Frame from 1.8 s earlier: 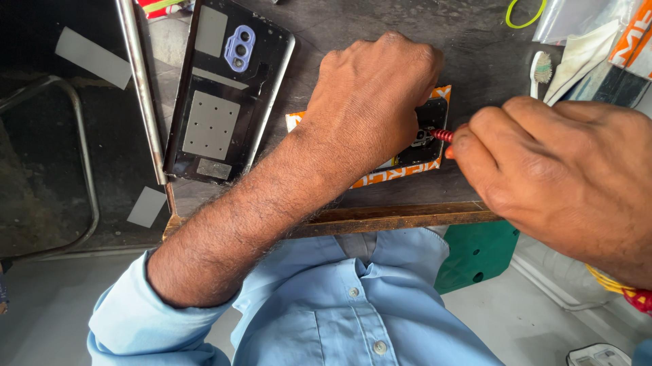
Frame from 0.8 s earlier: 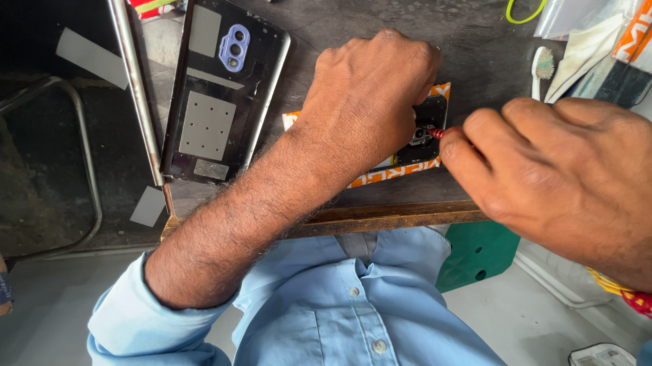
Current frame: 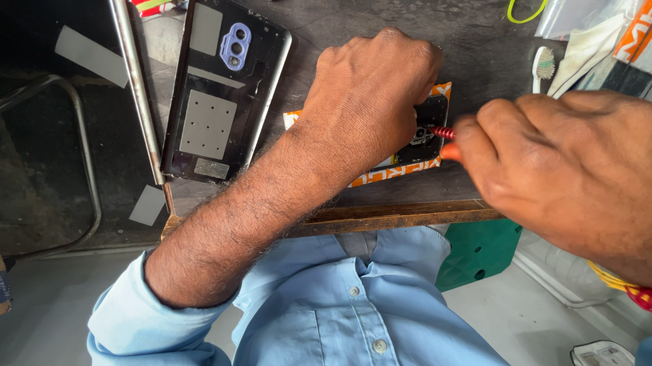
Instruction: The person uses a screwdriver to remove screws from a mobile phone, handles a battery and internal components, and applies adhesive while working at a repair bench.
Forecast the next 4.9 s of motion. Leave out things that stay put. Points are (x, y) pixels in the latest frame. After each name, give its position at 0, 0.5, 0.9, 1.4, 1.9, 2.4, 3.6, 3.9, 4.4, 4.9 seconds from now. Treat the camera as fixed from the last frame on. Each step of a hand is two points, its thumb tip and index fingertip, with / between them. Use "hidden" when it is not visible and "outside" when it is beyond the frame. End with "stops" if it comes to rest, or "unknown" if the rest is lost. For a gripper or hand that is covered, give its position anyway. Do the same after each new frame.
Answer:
red precision screwdriver: (448, 133) (450, 136) (447, 135) (567, 120) (540, 163) (520, 166) (527, 128) (536, 124) (504, 94) (441, 106)
left hand: (404, 88)/(413, 81) (403, 89)/(411, 83) (403, 87)/(411, 80) (404, 84)/(412, 84) (451, 113)/(455, 64) (423, 155)/(436, 80) (345, 207)/(334, 215) (417, 119)/(387, 158) outside outside
right hand: (472, 165)/(492, 135) (488, 157)/(504, 145) (493, 144)/(512, 158) (564, 134)/(578, 116) (510, 178)/(526, 165) (499, 171)/(515, 158) (525, 138)/(521, 117) (531, 139)/(535, 116) (532, 102)/(545, 86) (462, 106)/(468, 108)

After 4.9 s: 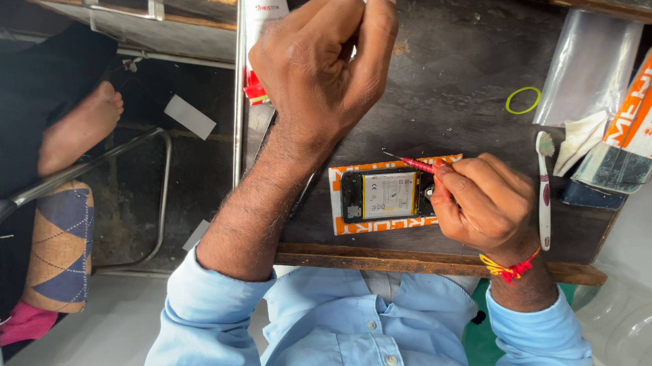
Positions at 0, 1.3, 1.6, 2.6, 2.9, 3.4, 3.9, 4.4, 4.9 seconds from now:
red precision screwdriver: (426, 167) (501, 197) (499, 193) (497, 191) (495, 191) (494, 190) (491, 193) (490, 190) (586, 214)
left hand: outside/(356, 46) (445, 137)/(437, 138) (442, 140)/(436, 142) (441, 146)/(438, 145) (448, 151)/(440, 147) (449, 154)/(444, 150) (447, 154)/(445, 152) (450, 157)/(444, 154) (442, 151)/(451, 151)
right hand: (444, 169)/(445, 171) (503, 203)/(504, 193) (503, 202)/(505, 191) (501, 198)/(505, 190) (500, 197)/(503, 189) (500, 196)/(503, 190) (499, 200)/(502, 193) (499, 197)/(501, 189) (596, 229)/(608, 220)

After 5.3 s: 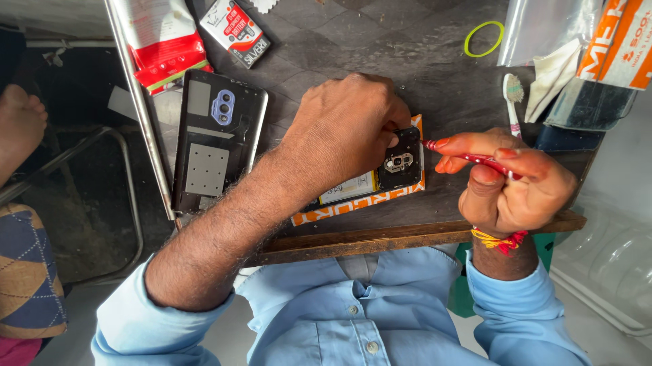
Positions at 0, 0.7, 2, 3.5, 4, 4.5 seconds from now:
red precision screwdriver: (475, 159) (460, 156) (409, 143) stops
right hand: (481, 176)/(509, 150) (465, 174)/(490, 153) (445, 150)/(460, 160) (448, 162)/(451, 153) (458, 156)/(469, 160) (452, 166)/(455, 154)

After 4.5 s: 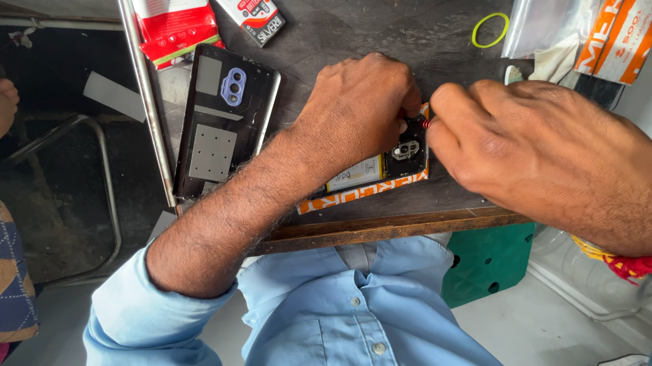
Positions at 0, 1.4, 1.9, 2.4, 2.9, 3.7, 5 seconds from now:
red precision screwdriver: (426, 124) (490, 128) (462, 119) (554, 119) (548, 148) (536, 145) (541, 145)
opened phone with exposed battery: (365, 160) (369, 154) (369, 154) (369, 154) (369, 154) (362, 124) (348, 161)
left hand: (398, 122)/(407, 112) (374, 42)/(381, 42) (369, 66)/(369, 66) (380, 34)/(386, 37) outside (354, 161)/(374, 82) (347, 170)/(345, 141)
right hand: (474, 149)/(478, 136) (488, 130)/(494, 124) (464, 123)/(471, 109) (569, 130)/(558, 128) (563, 161)/(546, 166) (557, 160)/(537, 154) (564, 157)/(559, 143)

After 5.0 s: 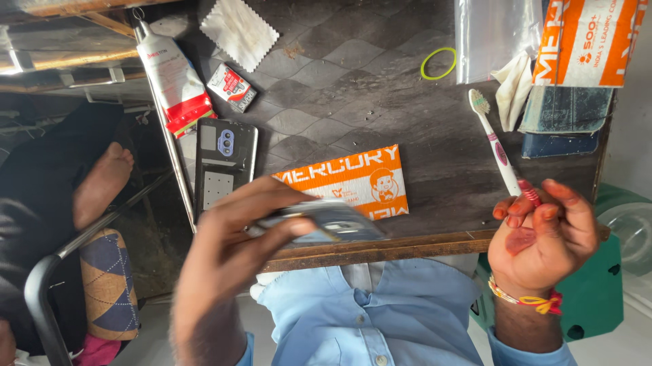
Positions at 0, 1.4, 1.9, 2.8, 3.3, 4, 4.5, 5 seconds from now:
red precision screwdriver: (530, 194) (429, 185) (413, 193) (463, 193) (501, 153) (448, 176) (429, 170) (416, 183)
opened phone with exposed battery: (318, 222) (339, 207) (341, 209) (343, 203) (373, 188) (359, 201) (349, 203) (343, 204)
left hand: (304, 235)/(307, 209) (309, 242)/(266, 182) (314, 248)/(273, 188) (316, 240)/(279, 188) (310, 247)/(262, 169) (311, 244)/(292, 196) (319, 253)/(297, 191) (307, 246)/(295, 193)
right hand: (554, 207)/(550, 191) (401, 200)/(397, 169) (396, 195)/(385, 169) (426, 203)/(431, 176) (448, 191)/(460, 164) (414, 193)/(416, 161) (402, 189)/(404, 173) (399, 198)/(398, 163)

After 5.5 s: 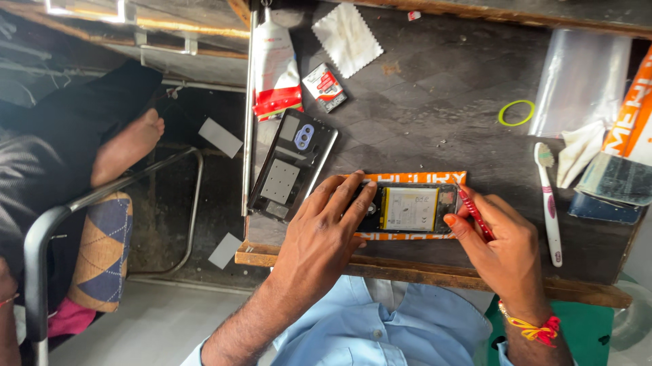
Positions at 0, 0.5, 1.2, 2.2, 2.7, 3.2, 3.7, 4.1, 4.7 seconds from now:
red precision screwdriver: (475, 212) (482, 203) (516, 212) (481, 215) (482, 212) (510, 245) (510, 239) (507, 234) (504, 234)
left hand: (360, 245)/(370, 183) (353, 237)/(372, 178) (403, 173)/(398, 162) (396, 158)/(402, 154) (396, 157)/(405, 153) (437, 185)/(424, 172) (425, 207)/(440, 180) (422, 199)/(442, 178) (446, 211)/(443, 176)
right hand: (449, 217)/(460, 186) (489, 213)/(484, 189) (518, 221)/(523, 214) (482, 220)/(487, 212) (481, 218)/(486, 208) (521, 257)/(518, 244) (517, 246)/(516, 238) (519, 246)/(521, 238) (498, 234)/(509, 230)

